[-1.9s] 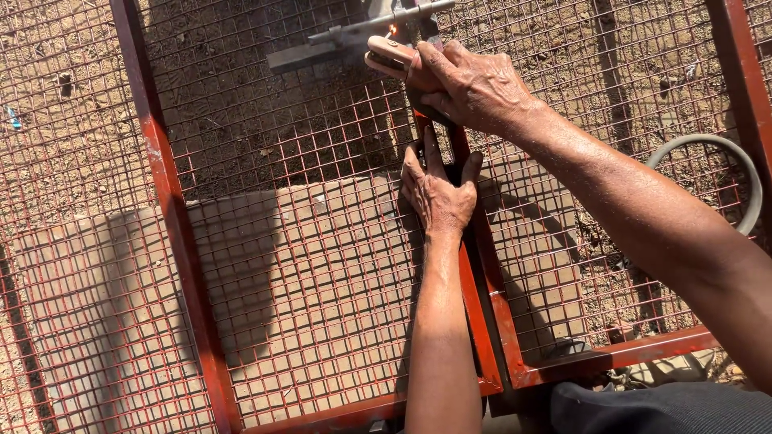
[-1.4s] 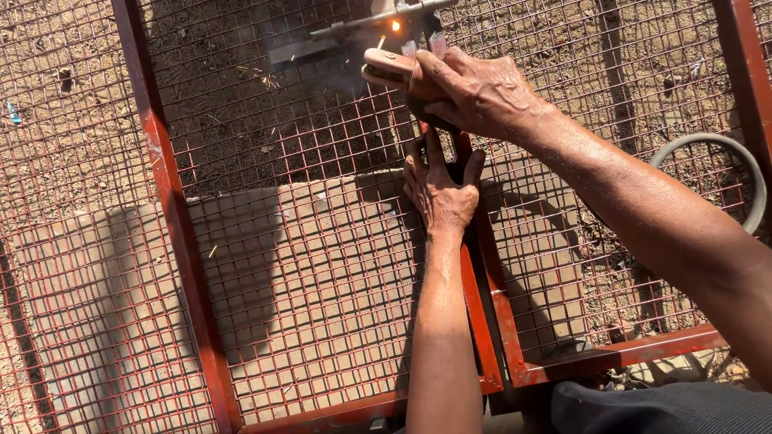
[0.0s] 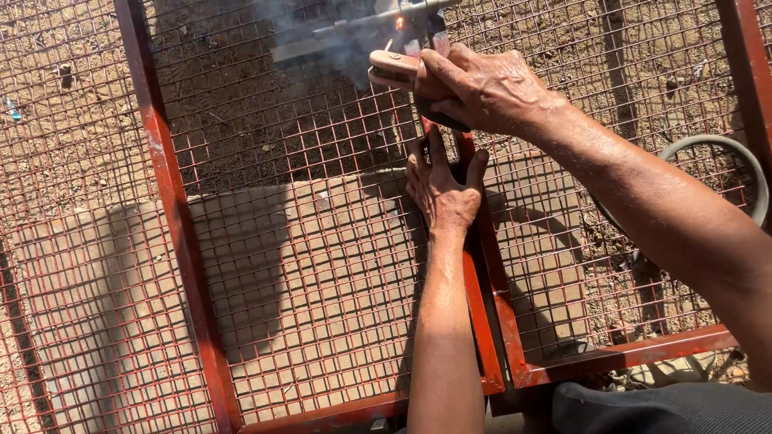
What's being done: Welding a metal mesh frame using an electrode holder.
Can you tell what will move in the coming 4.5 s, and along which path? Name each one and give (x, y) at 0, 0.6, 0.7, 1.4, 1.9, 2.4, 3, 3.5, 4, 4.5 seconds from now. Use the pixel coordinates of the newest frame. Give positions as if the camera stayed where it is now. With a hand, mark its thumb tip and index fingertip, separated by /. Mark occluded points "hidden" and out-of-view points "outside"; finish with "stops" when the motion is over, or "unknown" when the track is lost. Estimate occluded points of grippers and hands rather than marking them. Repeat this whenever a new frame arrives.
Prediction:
reddish electrode holder with cable: (425, 76) (428, 58) (426, 61) (461, 52) (472, 41) (458, 42) (460, 42) (462, 38) stops
left hand: (489, 153)/(434, 123) (485, 158)/(429, 131) (485, 158)/(432, 135) (490, 147)/(436, 119) (464, 152)/(443, 110) (483, 128)/(433, 107) (491, 127)/(435, 106) (491, 126)/(439, 106) stops
right hand: (434, 109)/(424, 48) (433, 91)/(428, 31) (431, 87)/(427, 30) (458, 82)/(459, 47) (459, 53)/(468, 18) (449, 60)/(451, 26) (449, 61)/(451, 23) (448, 59)/(458, 14) (449, 59)/(456, 17) (456, 57)/(460, 14)

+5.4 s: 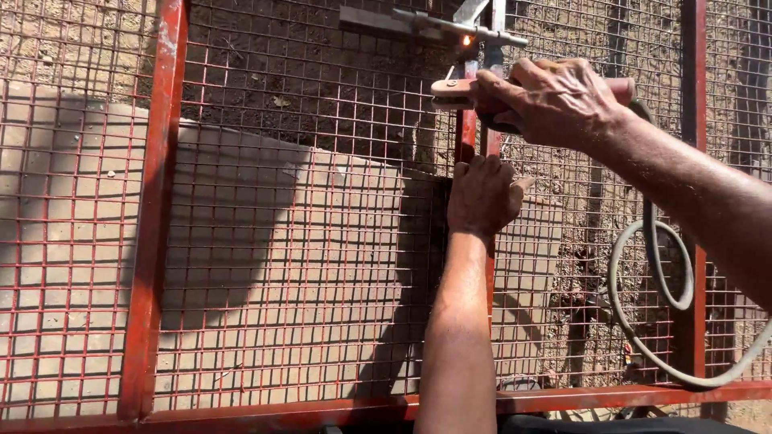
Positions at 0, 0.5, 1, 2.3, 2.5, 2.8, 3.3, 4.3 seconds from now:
reddish electrode holder with cable: (485, 95) (486, 76) (492, 74) (495, 101) (491, 99) (493, 94) stops
left hand: (523, 184)/(506, 181) (534, 179)/(510, 177) (533, 181)/(511, 176) (548, 188)/(508, 144) stops
right hand: (505, 118)/(481, 74) (501, 102)/(486, 50) (499, 100)/(492, 47) (501, 128)/(491, 81) (498, 126)/(488, 79) (499, 122)/(491, 73) stops

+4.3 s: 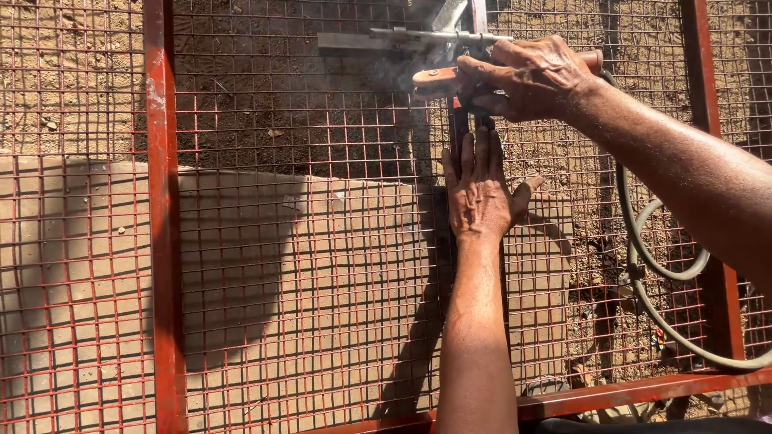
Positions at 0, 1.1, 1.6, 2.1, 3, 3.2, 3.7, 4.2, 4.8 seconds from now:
reddish electrode holder with cable: (469, 80) (467, 86) (466, 83) (454, 92) (459, 77) (462, 81) (428, 89) (425, 81) (424, 82)
right hand: (481, 112)/(462, 60) (477, 115)/(459, 65) (480, 113)/(461, 63) (468, 123)/(447, 78) (472, 110)/(455, 58) (471, 109)/(456, 58) (439, 116)/(416, 72) (438, 108)/(414, 62) (444, 108)/(418, 64)

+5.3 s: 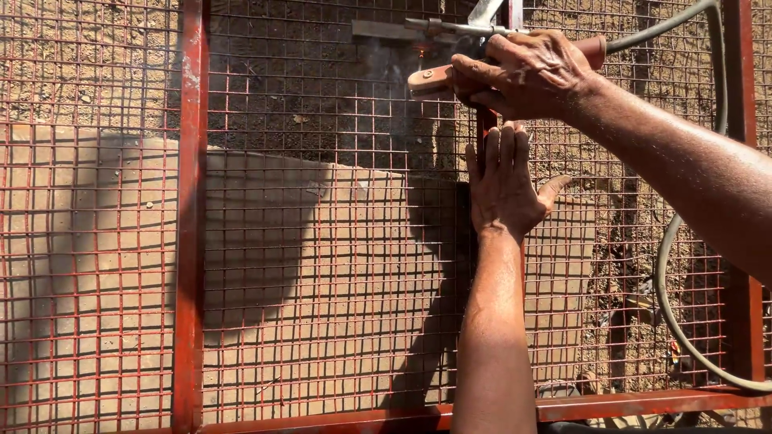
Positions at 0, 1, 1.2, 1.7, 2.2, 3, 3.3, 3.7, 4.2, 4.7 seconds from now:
reddish electrode holder with cable: (463, 76) (442, 82) (429, 71) (426, 66) (433, 62) (427, 61) (425, 66) (396, 72) (390, 63) (391, 65)
right hand: (476, 106)/(455, 61) (457, 106)/(433, 65) (441, 102)/(420, 57) (438, 92)/(421, 44) (444, 89)/(425, 42) (436, 88)/(419, 40) (441, 87)/(419, 42) (409, 99)/(387, 51) (402, 90)/(382, 39) (401, 84)/(382, 40)

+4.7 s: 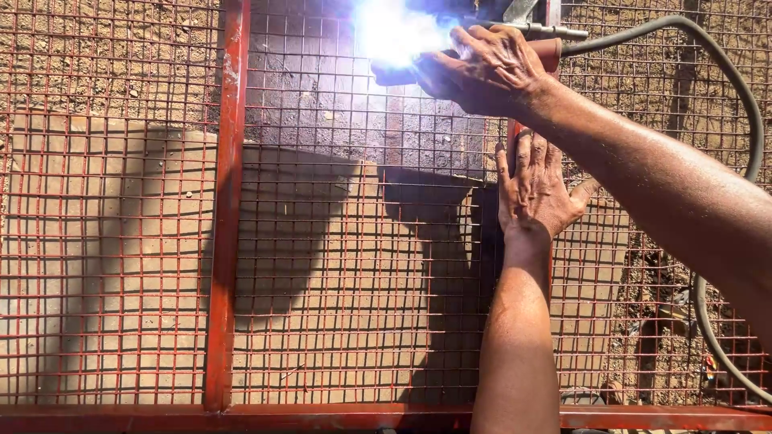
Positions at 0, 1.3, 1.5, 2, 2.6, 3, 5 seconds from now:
reddish electrode holder with cable: (426, 70) (500, 108) (638, 144) (762, 200) (686, 200) (660, 213) (626, 188)
left hand: (599, 178)/(550, 126) (596, 187)/(549, 131) (590, 184)/(544, 129) (569, 185)/(540, 143) (365, 2)/outside (261, 120)/(233, 103) unknown
right hand: (435, 88)/(419, 46) (508, 137)/(501, 89) (642, 188)/(644, 124) (750, 238)/(770, 185) (689, 238)/(698, 194) (667, 249)/(673, 197) (635, 220)/(637, 166)

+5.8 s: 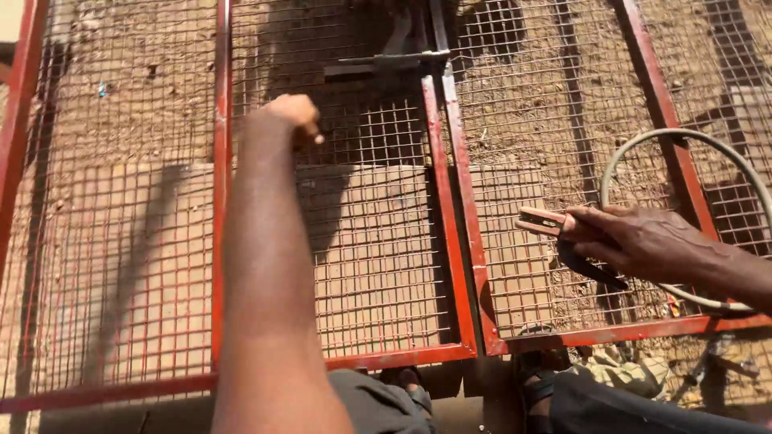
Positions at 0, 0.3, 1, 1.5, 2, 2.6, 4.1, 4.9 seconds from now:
reddish electrode holder with cable: (575, 228) (582, 249) (562, 258) (551, 233) (558, 262) (551, 272) (538, 263) (572, 243)
left hand: (323, 142)/(316, 131) (259, 188)/(244, 189) (245, 176)/(238, 169) (369, 140)/(373, 94) (251, 172)/(238, 170) (245, 179)/(239, 165) (331, 137)/(315, 128) (213, 237)/(189, 248)
right hand: (582, 251)/(571, 216) (590, 271)/(578, 236) (575, 279)/(558, 237) (565, 253)/(551, 218) (570, 280)/(550, 245) (561, 294)/(541, 259) (556, 279)/(536, 246) (584, 266)/(570, 232)

